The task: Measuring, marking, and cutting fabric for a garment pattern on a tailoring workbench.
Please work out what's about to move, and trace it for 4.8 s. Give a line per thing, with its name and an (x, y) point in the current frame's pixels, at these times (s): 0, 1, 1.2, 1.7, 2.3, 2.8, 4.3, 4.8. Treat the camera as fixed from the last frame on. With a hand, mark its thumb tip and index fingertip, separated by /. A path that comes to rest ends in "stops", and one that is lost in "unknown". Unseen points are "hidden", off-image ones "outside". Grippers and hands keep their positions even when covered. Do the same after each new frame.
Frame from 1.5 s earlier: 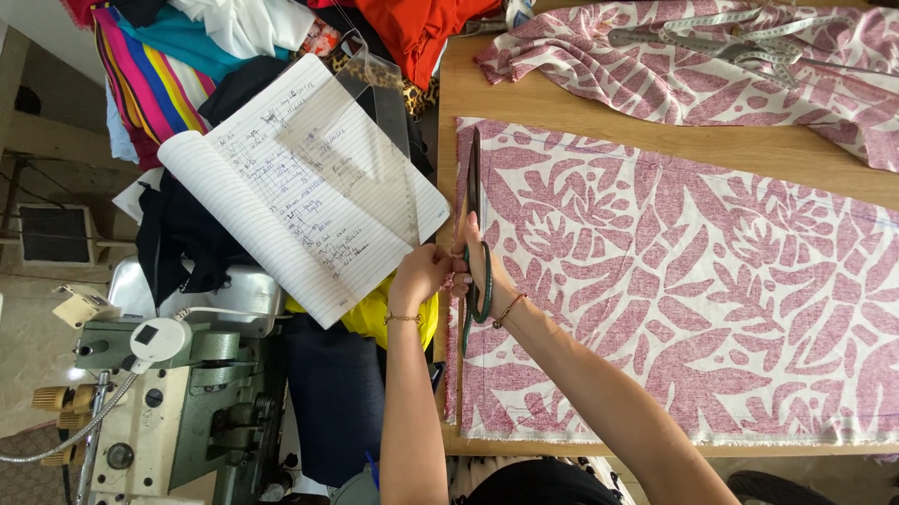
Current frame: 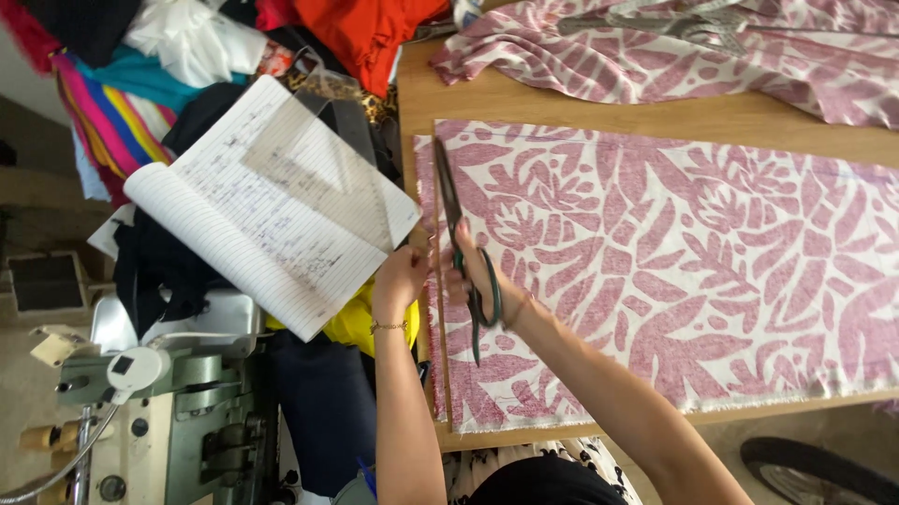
large tailor's scissors with dark green handles: (461, 245) outside outside outside outside outside outside outside
left hand: (425, 255)/(423, 258) (739, 392)/(739, 347) (800, 439)/(811, 384) outside outside outside outside outside
right hand: (463, 221)/(450, 263) outside outside outside outside outside outside outside

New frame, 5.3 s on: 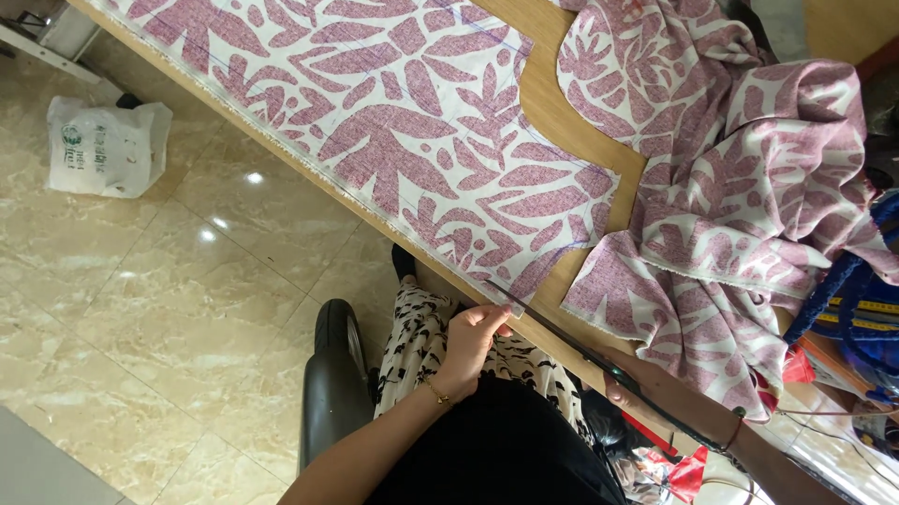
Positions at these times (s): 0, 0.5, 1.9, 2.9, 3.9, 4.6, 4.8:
large tailor's scissors with dark green handles: (601, 365) (594, 361) (562, 338) (524, 297) (520, 284) (512, 274) (509, 268)
long thin fabric selvage strip: hidden hidden (519, 319) (511, 310) (484, 275) (465, 251) (462, 248)
left hand: (506, 308)/(513, 313) (510, 311)/(514, 320) (519, 316)/(521, 331) (522, 315)/(522, 331) (424, 231)/(407, 222) (430, 226)/(432, 235) (430, 224)/(431, 233)
right hand: (607, 389)/(594, 361) (604, 392)/(592, 355) (578, 359)/(564, 365) (533, 314)/(532, 322) (534, 298)/(531, 322) (523, 282)/(519, 309) (519, 275)/(515, 304)

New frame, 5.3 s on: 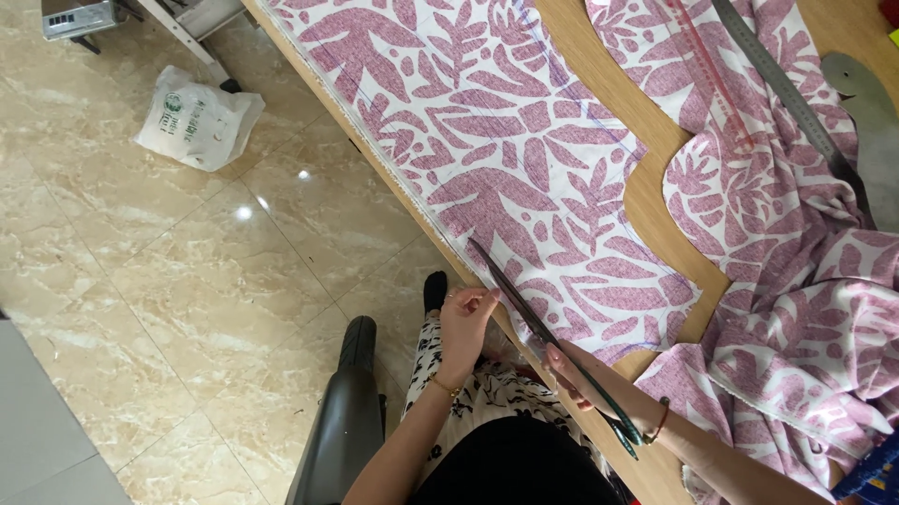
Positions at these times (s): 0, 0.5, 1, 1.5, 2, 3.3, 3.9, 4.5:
large tailor's scissors with dark green handles: (546, 339) (536, 321) (521, 297) (511, 280) (511, 274) (502, 245) (484, 218) (471, 194)
long thin fabric selvage strip: (517, 321) (513, 316) (510, 317) (513, 317) (514, 313) (478, 244) (473, 233) (472, 226)
left hand: (497, 293)/(491, 299) (496, 285)/(492, 290) (496, 286)/(491, 293) (498, 292)/(495, 298) (493, 292)/(489, 296) (429, 192)/(441, 190) (433, 189)/(445, 190) (436, 188)/(449, 188)
right hand: (557, 351)/(550, 376) (545, 329)/(540, 359) (523, 303)/(518, 329) (515, 286)/(513, 316) (517, 277)/(517, 311) (508, 249)/(508, 282) (491, 221)/(490, 256) (475, 195)/(472, 228)

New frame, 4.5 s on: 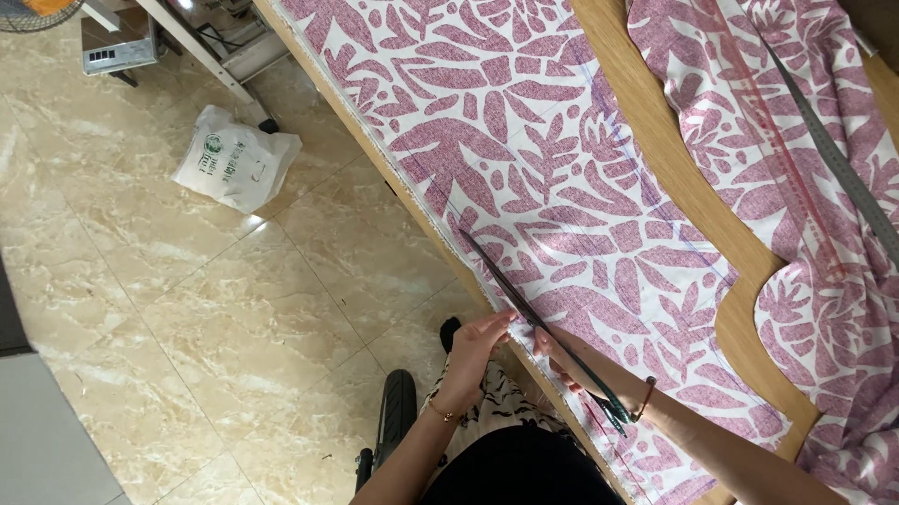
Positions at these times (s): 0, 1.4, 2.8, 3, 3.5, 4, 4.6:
large tailor's scissors with dark green handles: (539, 325) (524, 287) (525, 286) (527, 297) (531, 313) (526, 296) (515, 279)
long thin fabric selvage strip: (538, 358) (541, 355) (483, 280) (477, 276) (463, 258) (461, 242) (457, 227)
left hand: (505, 320)/(516, 315) (513, 326)/(527, 334) (458, 226)/(446, 219) (463, 233)/(447, 216) (474, 255)/(463, 249) (471, 246)/(465, 248) (471, 247)/(464, 247)
right hand: (546, 334)/(536, 357) (531, 296)/(525, 321) (531, 295)/(523, 319) (531, 311)/(521, 324) (535, 322)/(522, 330) (531, 303)/(514, 315) (518, 290)/(513, 307)

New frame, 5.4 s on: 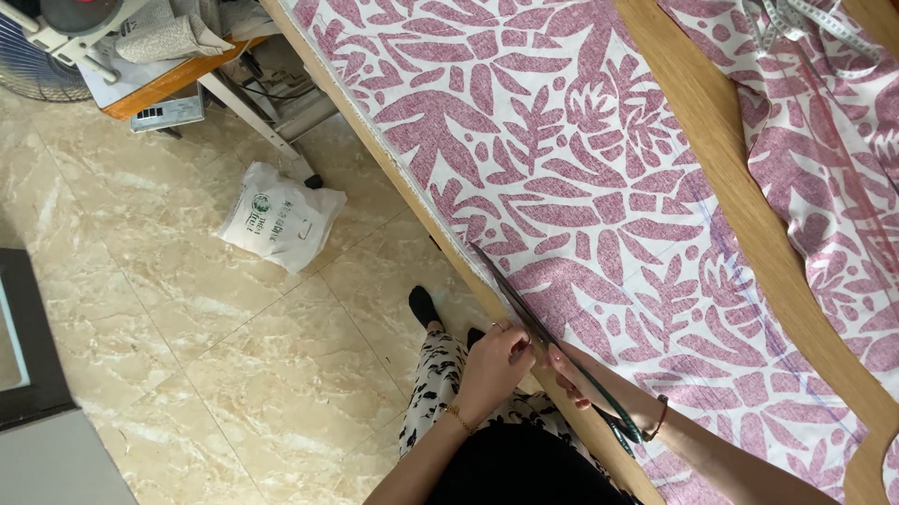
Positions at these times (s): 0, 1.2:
large tailor's scissors with dark green handles: (549, 342) (543, 309)
right hand: (560, 355)/(548, 376) (555, 316)/(547, 345)

